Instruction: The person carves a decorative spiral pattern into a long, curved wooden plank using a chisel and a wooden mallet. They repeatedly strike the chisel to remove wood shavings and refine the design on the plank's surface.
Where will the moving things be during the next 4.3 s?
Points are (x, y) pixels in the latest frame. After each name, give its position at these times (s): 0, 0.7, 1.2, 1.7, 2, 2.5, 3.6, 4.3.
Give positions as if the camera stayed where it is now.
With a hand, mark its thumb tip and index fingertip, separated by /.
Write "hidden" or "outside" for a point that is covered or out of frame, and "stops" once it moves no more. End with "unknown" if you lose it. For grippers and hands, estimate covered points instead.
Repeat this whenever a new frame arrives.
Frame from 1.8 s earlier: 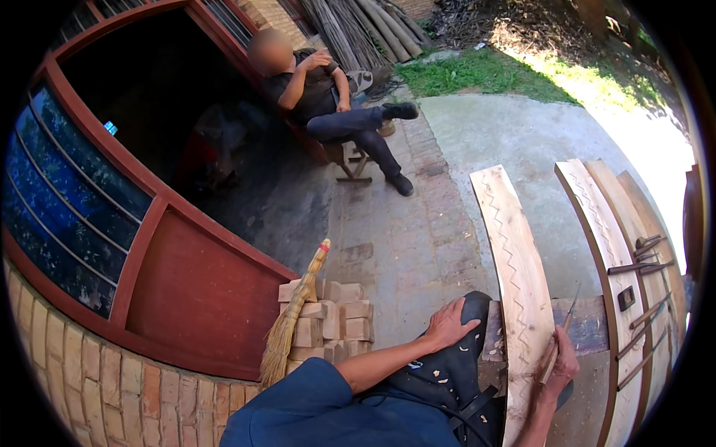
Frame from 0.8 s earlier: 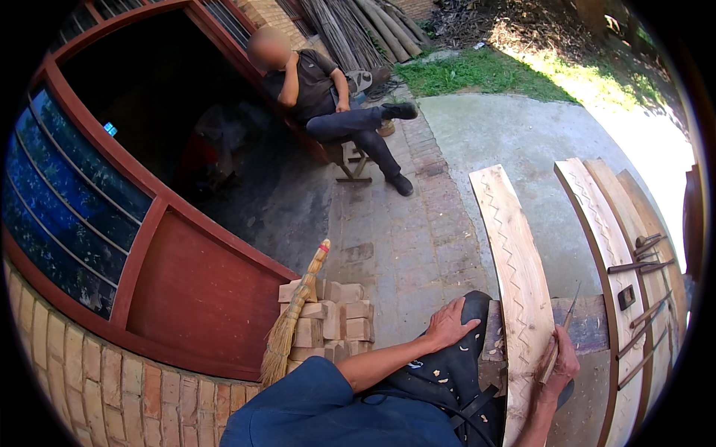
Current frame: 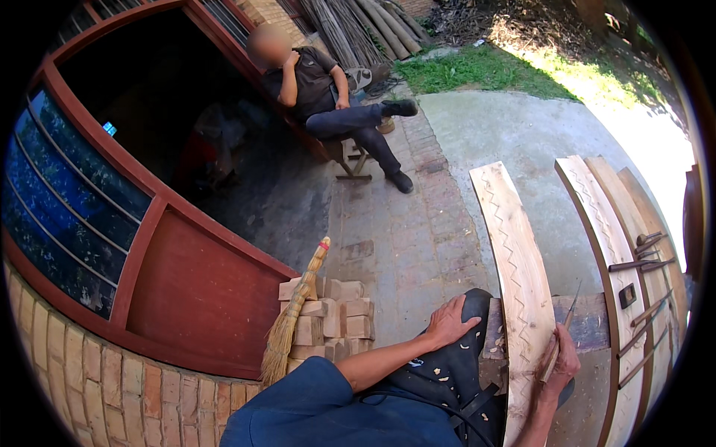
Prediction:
chisel with light brown wooden handle: (557, 343) (557, 344) (557, 342) (557, 342) (556, 342) (557, 343) (564, 343) (518, 349)
right hand: (557, 339)/(560, 327) (558, 338)/(562, 326) (559, 338)/(562, 325) (559, 338)/(562, 325) (559, 338)/(562, 325) (558, 340)/(561, 326) (559, 338)/(572, 322) (526, 343)/(535, 323)

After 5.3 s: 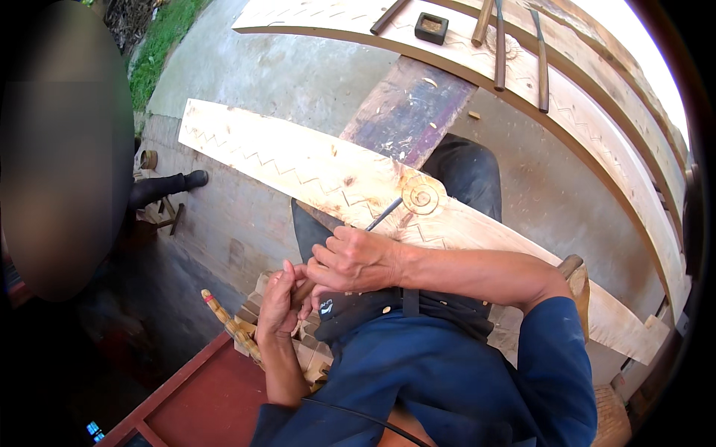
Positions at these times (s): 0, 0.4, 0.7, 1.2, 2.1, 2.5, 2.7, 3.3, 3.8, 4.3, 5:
chisel with light brown wooden handle: (345, 253) (346, 244) (349, 242) (348, 241) (338, 240) (350, 232) (362, 213) (365, 224) (373, 219) (367, 225) (370, 225)
left hand: (278, 256)/(318, 275) (290, 259)/(304, 257) (303, 267)/(305, 258) (296, 265)/(304, 256) (209, 258)/(275, 224) (328, 234)/(329, 233) (339, 228)/(333, 225) (327, 242)/(322, 245) (407, 179)/(395, 163) (425, 180)/(415, 169) (432, 192)/(416, 191)
right hand: (321, 283)/(329, 264) (321, 261)/(330, 252) (315, 277)/(331, 255) (314, 277)/(332, 253) (316, 265)/(340, 247) (336, 251)/(352, 239) (342, 237)/(354, 227) (347, 233)/(355, 226) (363, 235)/(354, 224) (357, 241)/(359, 233) (359, 240)/(359, 231)

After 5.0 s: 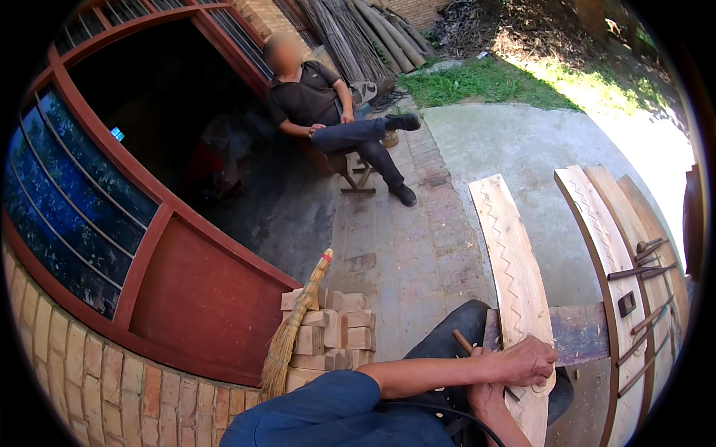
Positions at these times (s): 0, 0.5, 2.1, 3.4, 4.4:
left hand: (538, 383)/(534, 375) (537, 383)/(533, 376) (445, 324)/(440, 326) stops
right hand: (469, 364)/(476, 360) (469, 365)/(476, 361) (478, 350)/(488, 353) stops

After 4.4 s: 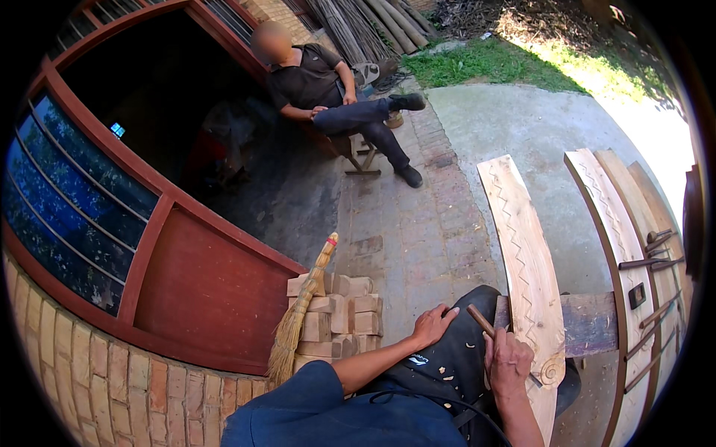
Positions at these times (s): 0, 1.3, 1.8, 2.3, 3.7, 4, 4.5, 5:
chisel with light brown wooden handle: (502, 343) (503, 343) (500, 341) (480, 344) (505, 334) (503, 327) stops
left hand: (456, 309)/(448, 312) (456, 310)/(449, 311) (446, 303)/(440, 305) (440, 269)/(457, 283) (488, 280)/(489, 302) (459, 227)/(489, 257) (467, 218)/(504, 260) (488, 232)/(507, 275)
right hand: (489, 338)/(497, 342) (489, 338)/(498, 342) (481, 337)/(493, 340) (476, 346)/(483, 332) (478, 330)/(496, 321) (486, 320)/(502, 319) stops

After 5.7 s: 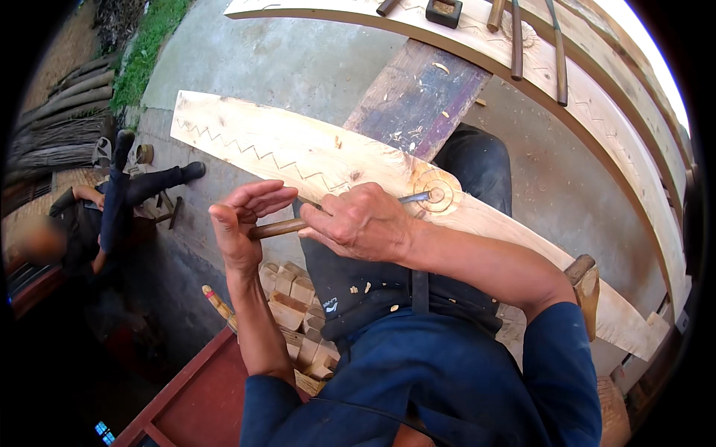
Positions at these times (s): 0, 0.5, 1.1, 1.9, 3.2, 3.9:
chisel with light brown wooden handle: (336, 216) (345, 236) (337, 238) (614, 208) (480, 3) (480, 3)
chisel with long dark wooden handle: (517, 38) (517, 38) (517, 38) (517, 38) (517, 38) (554, 21)
left hand: (202, 210)/(278, 183) (227, 246)/(294, 228) (211, 255)/(279, 228) (423, 181)/(419, 169) (429, 158)/(428, 151) (417, 145)/(415, 139)
right hand: (312, 235)/(319, 215) (317, 260)/(327, 240) (316, 261)/(334, 250) (583, 200)/(582, 190) (529, 13)/(528, 13) (554, 18)/(548, 3)

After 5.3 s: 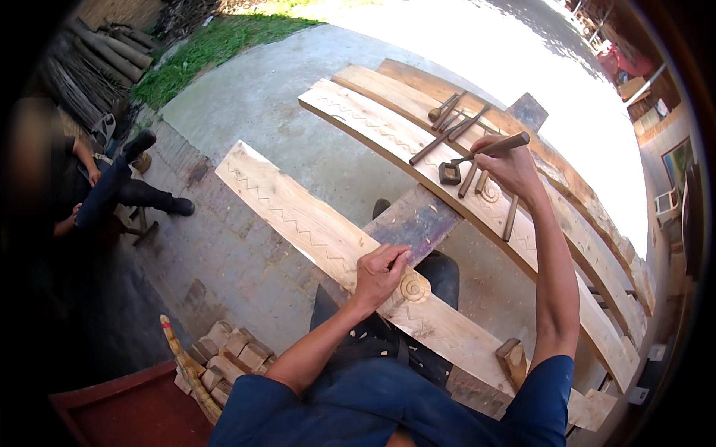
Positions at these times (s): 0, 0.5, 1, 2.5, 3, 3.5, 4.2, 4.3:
chisel with long dark wooden handle: (490, 149) (484, 145) (468, 254) (367, 224) (385, 216) (392, 212) (420, 218) (421, 219)
wooden mallet: (512, 362) hidden hidden (525, 356) (508, 330) (506, 304) (518, 219) (534, 195)
left hand: (406, 254)/(408, 250) (410, 253)/(409, 248) (440, 276)/(436, 262) (396, 254)/(396, 248) (403, 251)/(404, 248) (407, 252)/(408, 250) (415, 256)/(415, 253) (416, 256)/(415, 254)
right hand: (480, 158)/(478, 154) (477, 152)/(474, 151) (446, 265)/(461, 256) (514, 361)/(529, 350) (515, 340)/(500, 317) (499, 317)/(494, 292) (500, 236)/(520, 199) (503, 204)/(527, 163)

